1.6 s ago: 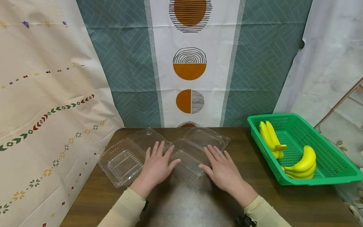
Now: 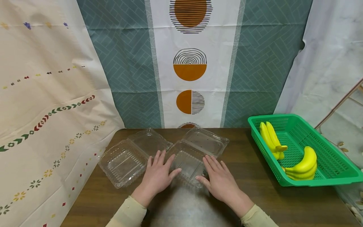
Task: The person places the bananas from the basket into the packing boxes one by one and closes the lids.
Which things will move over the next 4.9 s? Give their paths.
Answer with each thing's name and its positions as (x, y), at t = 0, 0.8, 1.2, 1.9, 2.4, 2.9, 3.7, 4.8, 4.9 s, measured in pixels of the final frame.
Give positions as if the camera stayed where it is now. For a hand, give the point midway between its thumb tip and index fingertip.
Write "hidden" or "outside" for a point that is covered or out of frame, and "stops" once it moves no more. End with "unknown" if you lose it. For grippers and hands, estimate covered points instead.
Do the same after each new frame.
clear plastic clamshell box: (196, 154) (196, 155) (197, 155) (200, 155) (202, 155) (203, 155) (206, 154) (210, 153) (211, 154)
right hand: (199, 168) (200, 169) (202, 169) (210, 168) (215, 167) (220, 166) (224, 165) (227, 164) unknown

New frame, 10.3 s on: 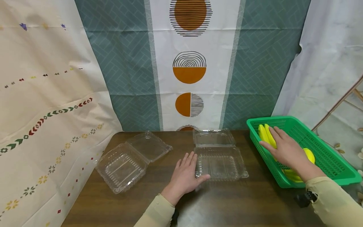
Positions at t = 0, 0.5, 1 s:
right hand: (264, 135) (270, 132) (275, 129)

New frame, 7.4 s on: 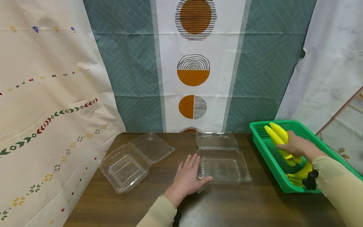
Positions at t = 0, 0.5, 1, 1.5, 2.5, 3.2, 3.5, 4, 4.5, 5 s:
bunch of yellow bananas: (281, 141) (280, 137) (275, 135) (266, 137) (250, 137) (236, 142) (232, 144) (227, 148) (223, 151) (222, 155)
right hand: (282, 142) (280, 136) (275, 135) (263, 135) (246, 134) (233, 140) (229, 141) (223, 145) (220, 150) (218, 154)

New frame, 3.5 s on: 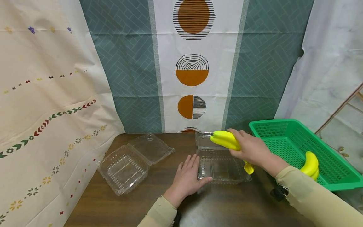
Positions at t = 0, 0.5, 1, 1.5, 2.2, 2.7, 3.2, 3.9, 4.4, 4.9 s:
bunch of yellow bananas: (231, 144) (226, 148) (223, 151) (222, 155) (221, 156) (220, 157) stops
right hand: (228, 141) (222, 145) (219, 150) (218, 154) (217, 155) (217, 157) (216, 159) (217, 158) (219, 158) (222, 154)

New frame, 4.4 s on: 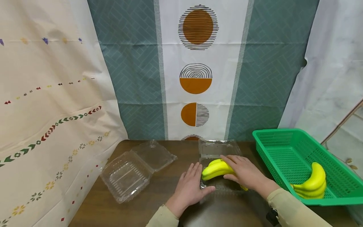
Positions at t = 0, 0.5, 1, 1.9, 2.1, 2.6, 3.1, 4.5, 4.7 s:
right hand: (222, 166) (225, 163) (230, 159) (234, 154) stops

